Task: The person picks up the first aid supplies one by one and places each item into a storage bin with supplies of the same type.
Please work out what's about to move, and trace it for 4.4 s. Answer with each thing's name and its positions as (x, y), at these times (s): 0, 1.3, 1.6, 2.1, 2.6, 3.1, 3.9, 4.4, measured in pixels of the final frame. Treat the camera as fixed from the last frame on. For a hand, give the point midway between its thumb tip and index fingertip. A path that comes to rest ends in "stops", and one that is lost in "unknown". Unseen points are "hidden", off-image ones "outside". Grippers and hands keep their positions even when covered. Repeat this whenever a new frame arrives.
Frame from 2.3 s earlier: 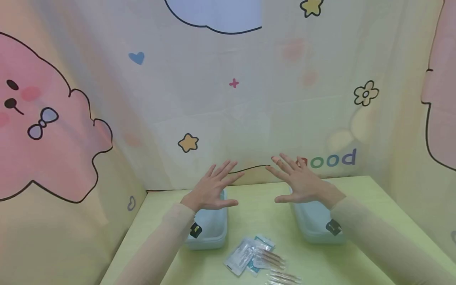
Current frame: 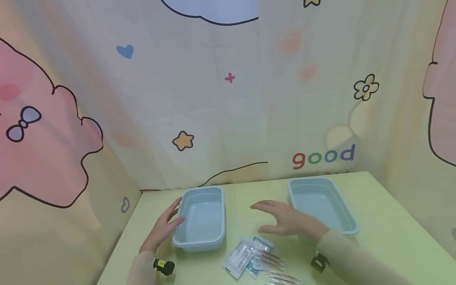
right hand: (257, 214) (250, 229) (247, 231) (243, 234) (243, 239) (244, 240) (246, 244) (248, 241)

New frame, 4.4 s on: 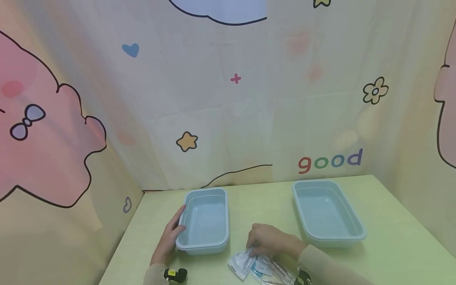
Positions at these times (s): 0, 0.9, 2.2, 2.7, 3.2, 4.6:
white sealed medical packet: (242, 263) (240, 257) (233, 243) (230, 237) (225, 229) (216, 221)
right hand: (251, 246) (250, 241) (245, 230) (242, 226) (238, 220) (228, 215)

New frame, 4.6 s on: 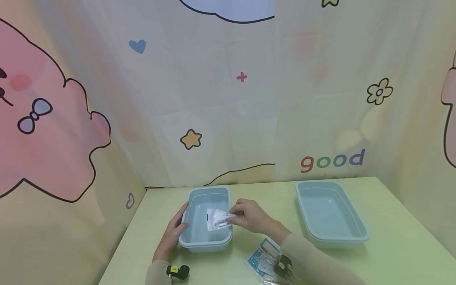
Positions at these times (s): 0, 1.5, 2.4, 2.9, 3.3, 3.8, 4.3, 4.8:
white sealed medical packet: (220, 219) (209, 235) stops
right hand: (232, 214) (229, 213) (235, 210) (240, 211) (245, 214) (249, 218) (252, 221) (253, 226)

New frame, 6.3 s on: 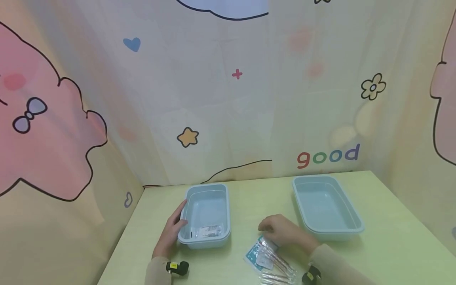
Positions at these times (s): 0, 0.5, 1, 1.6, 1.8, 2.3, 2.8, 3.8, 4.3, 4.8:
teal and white medical packet: (260, 252) (261, 251) (262, 251) (263, 245) (263, 243) (261, 244) (261, 244) (262, 238) (261, 234) (259, 229)
right hand: (263, 226) (267, 227) (269, 231) (272, 233) (273, 233) (272, 231) (271, 229) (272, 222) (272, 219) (270, 215)

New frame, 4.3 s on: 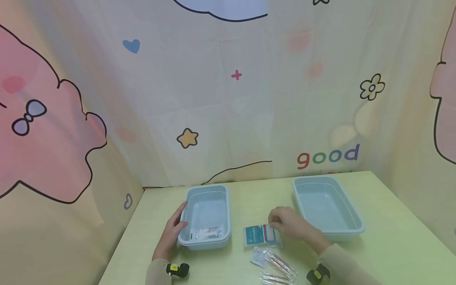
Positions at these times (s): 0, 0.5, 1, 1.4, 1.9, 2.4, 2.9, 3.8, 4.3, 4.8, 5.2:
teal and white medical packet: (261, 234) (259, 230) (257, 224) (255, 221) (253, 215) (249, 212) (246, 209) (237, 206) (232, 206) (229, 205) (226, 206)
right hand: (272, 220) (270, 216) (269, 212) (268, 209) (266, 204) (263, 201) (260, 199) (251, 197) (247, 197) (245, 197) (241, 198)

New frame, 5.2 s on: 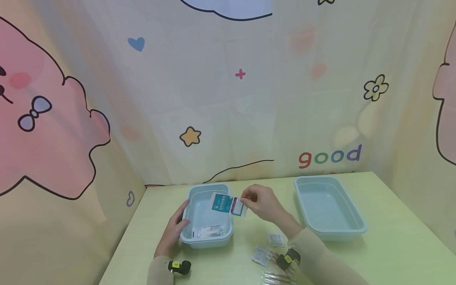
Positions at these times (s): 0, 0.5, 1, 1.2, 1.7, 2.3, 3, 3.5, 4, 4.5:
teal and white medical packet: (229, 204) (226, 205) (223, 205) (222, 206) (217, 207) (211, 210) (211, 217) (212, 216) (213, 216) (207, 229)
right hand: (244, 196) (242, 197) (240, 197) (239, 198) (236, 199) (230, 202) (229, 208) stops

